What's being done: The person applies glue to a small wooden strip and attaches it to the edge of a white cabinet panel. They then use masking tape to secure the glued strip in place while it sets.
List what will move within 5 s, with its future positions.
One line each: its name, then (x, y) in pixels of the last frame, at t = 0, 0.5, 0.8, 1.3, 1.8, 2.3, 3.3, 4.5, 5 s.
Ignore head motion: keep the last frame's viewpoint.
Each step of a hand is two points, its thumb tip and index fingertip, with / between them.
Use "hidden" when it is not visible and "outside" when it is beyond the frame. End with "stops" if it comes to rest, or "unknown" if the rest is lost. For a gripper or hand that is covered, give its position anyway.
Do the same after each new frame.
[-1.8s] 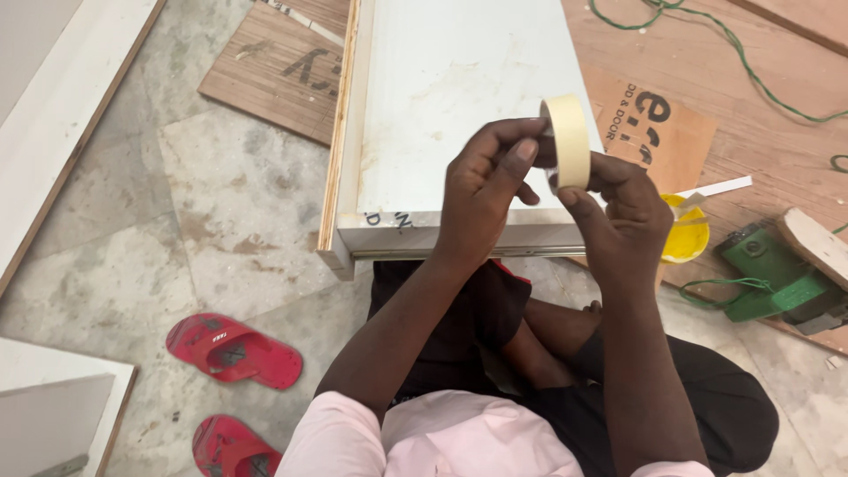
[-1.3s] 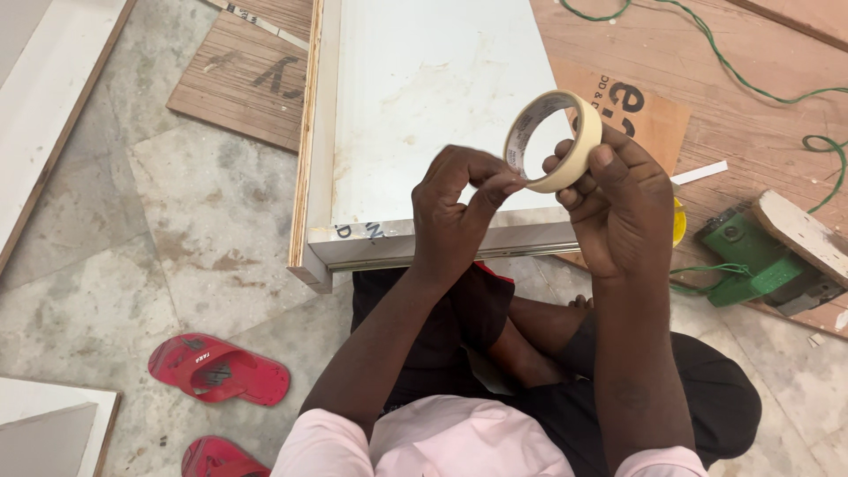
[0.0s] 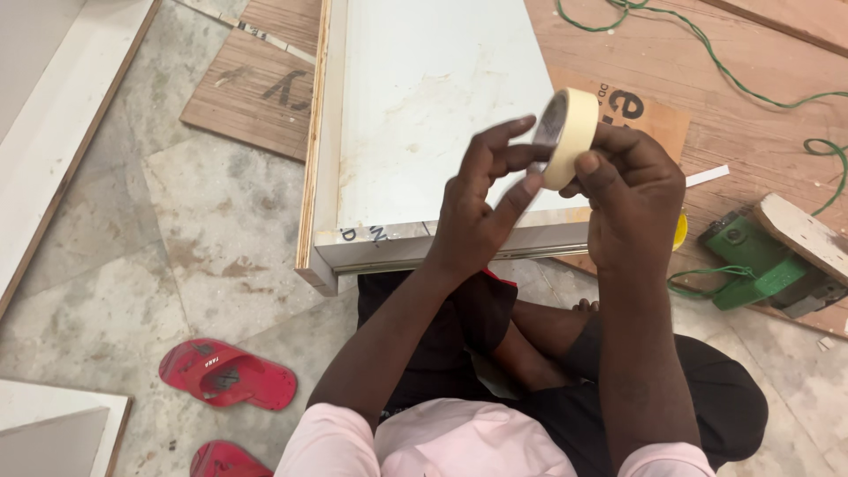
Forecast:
cream masking tape roll: (564, 138) (563, 131) (556, 129) (572, 138) (577, 131) (571, 126) (562, 125) (575, 98) (467, 74)
left hand: (536, 174)/(523, 121) (552, 186)/(541, 138) (547, 177)/(559, 147) (549, 174)/(550, 153) (550, 167)/(557, 142) (547, 157)/(549, 135) (537, 146)/(538, 127) (529, 120)/(527, 111) (489, 115)/(476, 100)
right hand: (583, 157)/(583, 135) (559, 181)/(577, 139) (542, 199)/(570, 142) (546, 189)/(566, 141) (550, 184)/(572, 127) (543, 175)/(565, 119) (536, 173)/(557, 121) (549, 128)/(567, 84) (511, 118)/(526, 101)

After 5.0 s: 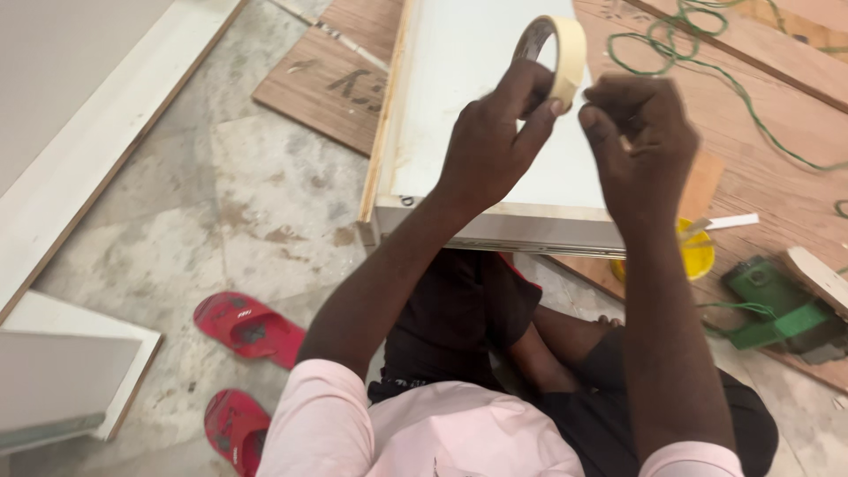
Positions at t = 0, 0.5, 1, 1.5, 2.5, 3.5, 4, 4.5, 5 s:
cream masking tape roll: (550, 66) (404, 95) (316, 167) (316, 216) (325, 211) (321, 238) (323, 234) stops
left hand: (563, 104)/(552, 91) (427, 126)/(416, 90) (369, 199)/(363, 167) (378, 227)/(355, 225) (377, 228)/(359, 220) (375, 242)/(361, 247) (369, 242)/(361, 231) (365, 246)/(361, 251) (362, 237)/(356, 232)
right hand: (581, 112)/(598, 97) (461, 93)/(466, 97) (409, 193)/(416, 191) (377, 251)/(390, 207) (400, 220)/(399, 214) (391, 194)/(396, 191) (387, 193)/(394, 193) (396, 203)/(395, 203) (392, 196)/(394, 193)

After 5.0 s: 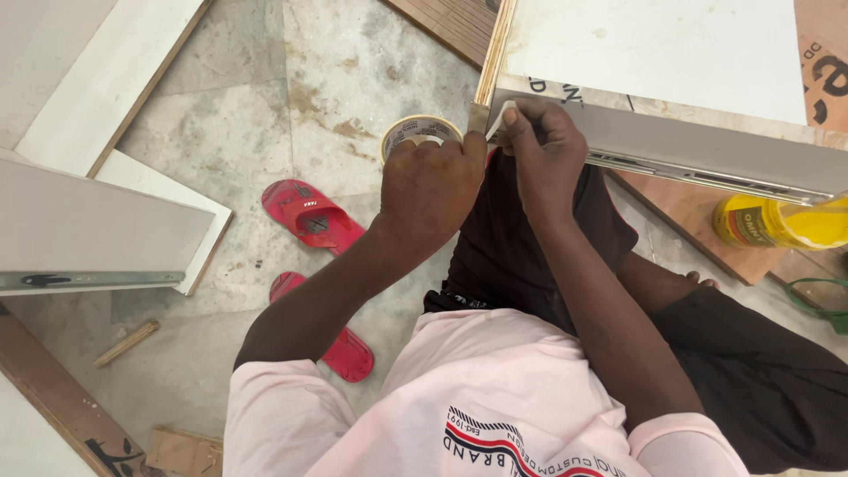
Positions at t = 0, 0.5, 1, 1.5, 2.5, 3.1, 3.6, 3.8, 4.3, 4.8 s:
cream masking tape roll: (421, 136) (427, 137) (409, 138) (417, 130) (435, 114) hidden hidden hidden hidden hidden
left hand: (469, 154)/(463, 146) (483, 153)/(470, 131) (449, 156)/(446, 161) (450, 115)/(443, 113) (465, 116)/(466, 106) (464, 126)/(471, 110) (465, 129)/(472, 112) (465, 127)/(472, 112) (466, 117)/(469, 109) (473, 121)/(473, 114)
right hand: (508, 110)/(509, 108) (502, 104)/(507, 109) (497, 111)/(499, 102) (484, 117)/(499, 100) (486, 125)/(502, 102) (479, 130)/(502, 101) (480, 134)/(500, 101) (484, 133)/(500, 102) (478, 132)/(504, 100) (518, 127)/(490, 103)

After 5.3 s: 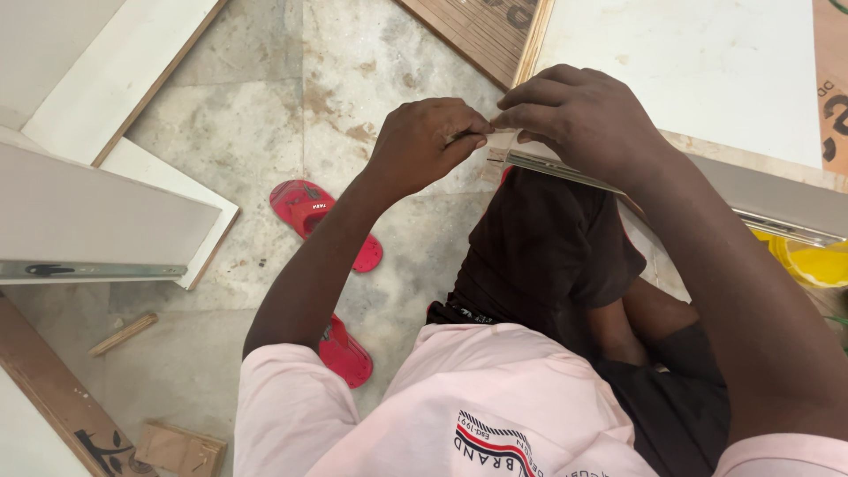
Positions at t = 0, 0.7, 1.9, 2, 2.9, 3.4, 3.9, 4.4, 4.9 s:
left hand: (483, 139)/(481, 134) (486, 159)/(485, 153) (498, 127)/(487, 115) (499, 124)/(490, 111) (509, 113)/(503, 111) (510, 113)/(502, 102) (508, 109)/(503, 103) (511, 109)/(505, 99) (505, 102)/(501, 96)
right hand: (521, 141)/(499, 121) (522, 143)/(504, 124) (512, 155)/(502, 131) (513, 152)/(503, 129) (512, 148)/(520, 103) (510, 148)/(517, 101) (512, 142)/(516, 107) (513, 141)/(514, 110) (511, 120)/(517, 93)

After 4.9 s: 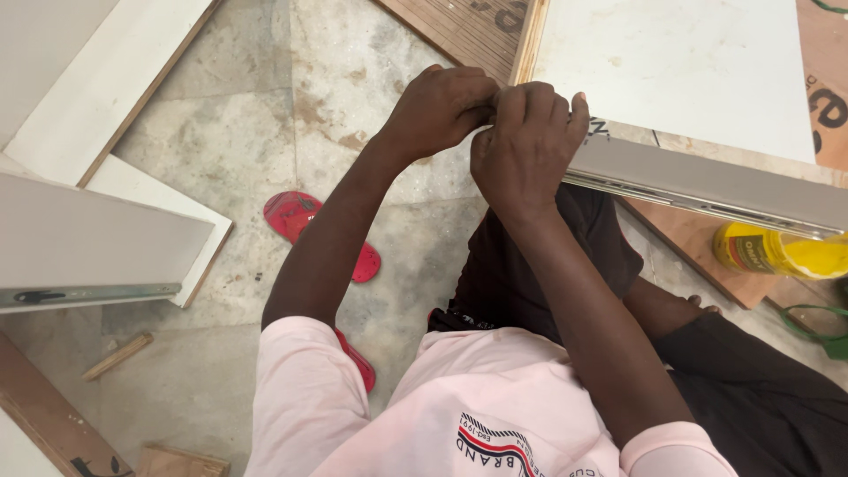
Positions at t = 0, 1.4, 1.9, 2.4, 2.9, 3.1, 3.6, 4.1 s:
cream masking tape roll: hidden (492, 98) (431, 120) (455, 95) (468, 97) (468, 98) (466, 95) (470, 90)
white drawer with plywood front: (670, 86) (670, 86) (670, 86) (670, 86) (670, 86) (673, 89) (676, 98) (677, 102)
left hand: (493, 112)/(489, 107) (486, 124)/(489, 110) (443, 122)/(415, 77) (479, 125)/(485, 106) (487, 122)/(491, 122) (491, 120)/(494, 125) (484, 113)/(491, 119) (476, 129)/(483, 116)
right hand: (500, 131)/(505, 104) (503, 110)/(504, 110) (464, 133)/(503, 101) (476, 129)/(491, 113) (523, 129)/(529, 89) (525, 149)/(530, 112) (514, 147)/(521, 118) (497, 150)/(529, 113)

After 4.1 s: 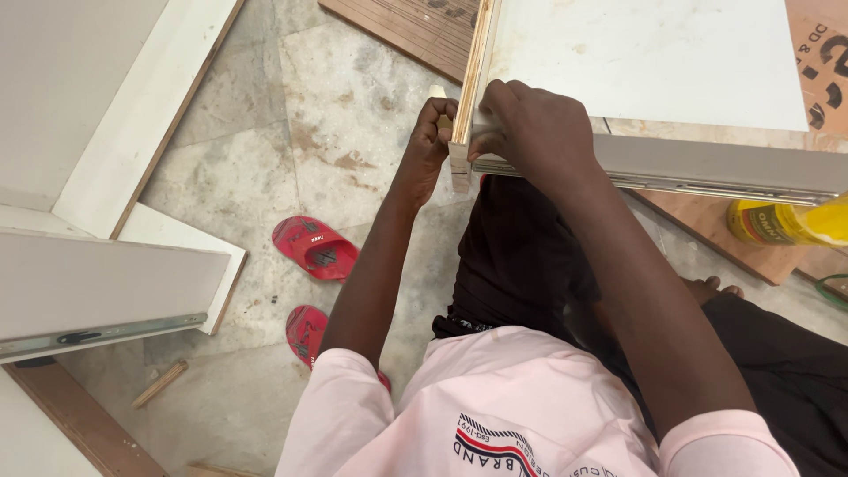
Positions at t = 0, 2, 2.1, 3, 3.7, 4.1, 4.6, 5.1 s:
cream masking tape roll: (436, 94) (665, 148) (664, 162) (722, 228) (773, 277) (752, 290) (735, 287) outside
white drawer with plywood front: (636, 77) hidden outside (841, 126) stops
left hand: (444, 132)/(456, 116) (688, 94)/(714, 88) (683, 112)/(706, 109) (711, 279)/(708, 177) (719, 296)/(722, 243) (705, 265)/(690, 252) (695, 275)/(678, 264) (663, 213)/(651, 211)

